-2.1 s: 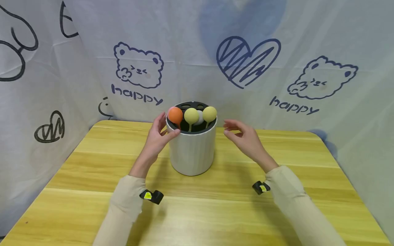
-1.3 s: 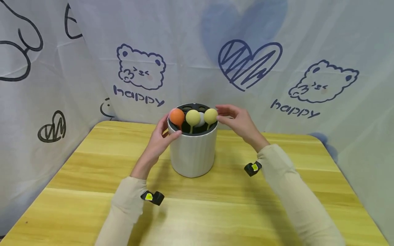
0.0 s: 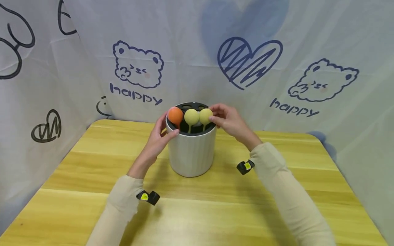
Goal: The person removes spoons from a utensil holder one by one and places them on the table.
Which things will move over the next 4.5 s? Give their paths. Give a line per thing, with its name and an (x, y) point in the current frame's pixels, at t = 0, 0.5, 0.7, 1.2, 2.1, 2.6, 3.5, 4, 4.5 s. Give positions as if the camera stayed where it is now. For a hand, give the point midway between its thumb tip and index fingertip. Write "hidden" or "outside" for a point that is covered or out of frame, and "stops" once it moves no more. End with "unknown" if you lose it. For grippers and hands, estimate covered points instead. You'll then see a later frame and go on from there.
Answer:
yellow plastic spoon: (206, 117) (206, 115) (206, 114) (210, 107) (217, 96) (225, 81) (227, 91) (229, 107) (229, 121)
right hand: (207, 115) (206, 114) (207, 113) (211, 106) (219, 95) (227, 80) (228, 89) (229, 105) (229, 120)

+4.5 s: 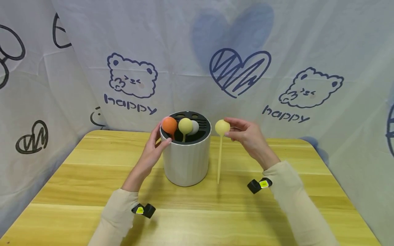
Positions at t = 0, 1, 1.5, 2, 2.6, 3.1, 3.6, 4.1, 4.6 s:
yellow plastic spoon: (222, 128) (220, 151) (221, 156) (220, 160) (218, 165) stops
right hand: (222, 127) (220, 147) (220, 152) (220, 156) (218, 161) (218, 162) (218, 162) (221, 152) (220, 141)

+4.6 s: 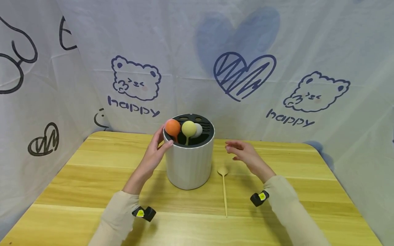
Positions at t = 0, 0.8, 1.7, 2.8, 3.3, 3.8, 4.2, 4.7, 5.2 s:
white plastic spoon: (198, 130) (198, 130) (198, 130) (196, 132) (195, 131) (197, 125) (201, 116) (203, 104) (213, 88)
right hand: (224, 144) (214, 127) (200, 124) (196, 129) (196, 130) (198, 124) (202, 115) (205, 103) (213, 87)

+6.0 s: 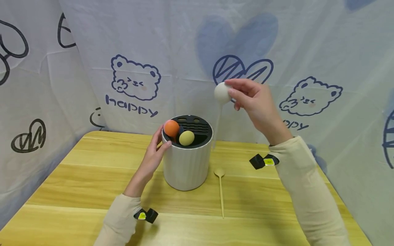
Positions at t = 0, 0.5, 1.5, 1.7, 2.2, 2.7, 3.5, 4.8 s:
white plastic spoon: (223, 93) (227, 112) (228, 141) (230, 146) (234, 156) (235, 163) (233, 171) (232, 173)
right hand: (224, 90) (227, 108) (225, 139) (226, 144) (230, 154) (233, 159) (231, 166) (231, 160)

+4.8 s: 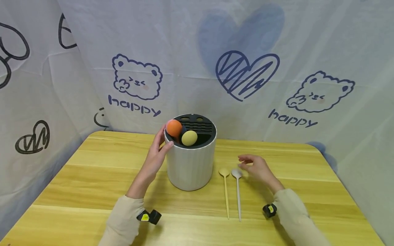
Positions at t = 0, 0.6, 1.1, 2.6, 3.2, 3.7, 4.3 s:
yellow plastic spoon: (190, 138) (190, 138) (190, 138) (190, 138) (191, 138) (191, 137) (195, 121)
right hand: (235, 159) (231, 158) (227, 157) (196, 135) (192, 136) (190, 137) (195, 120)

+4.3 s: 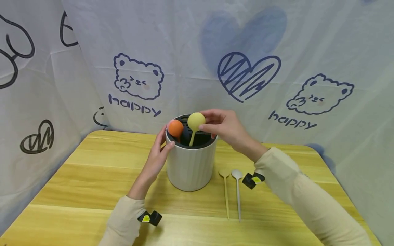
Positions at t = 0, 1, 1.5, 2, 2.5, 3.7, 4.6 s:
yellow plastic spoon: (196, 122) (205, 90) (220, 92) (232, 105) (235, 124) (249, 156) (254, 169)
right hand: (197, 122) (207, 91) (221, 91) (231, 103) (234, 121) (248, 152) (251, 164)

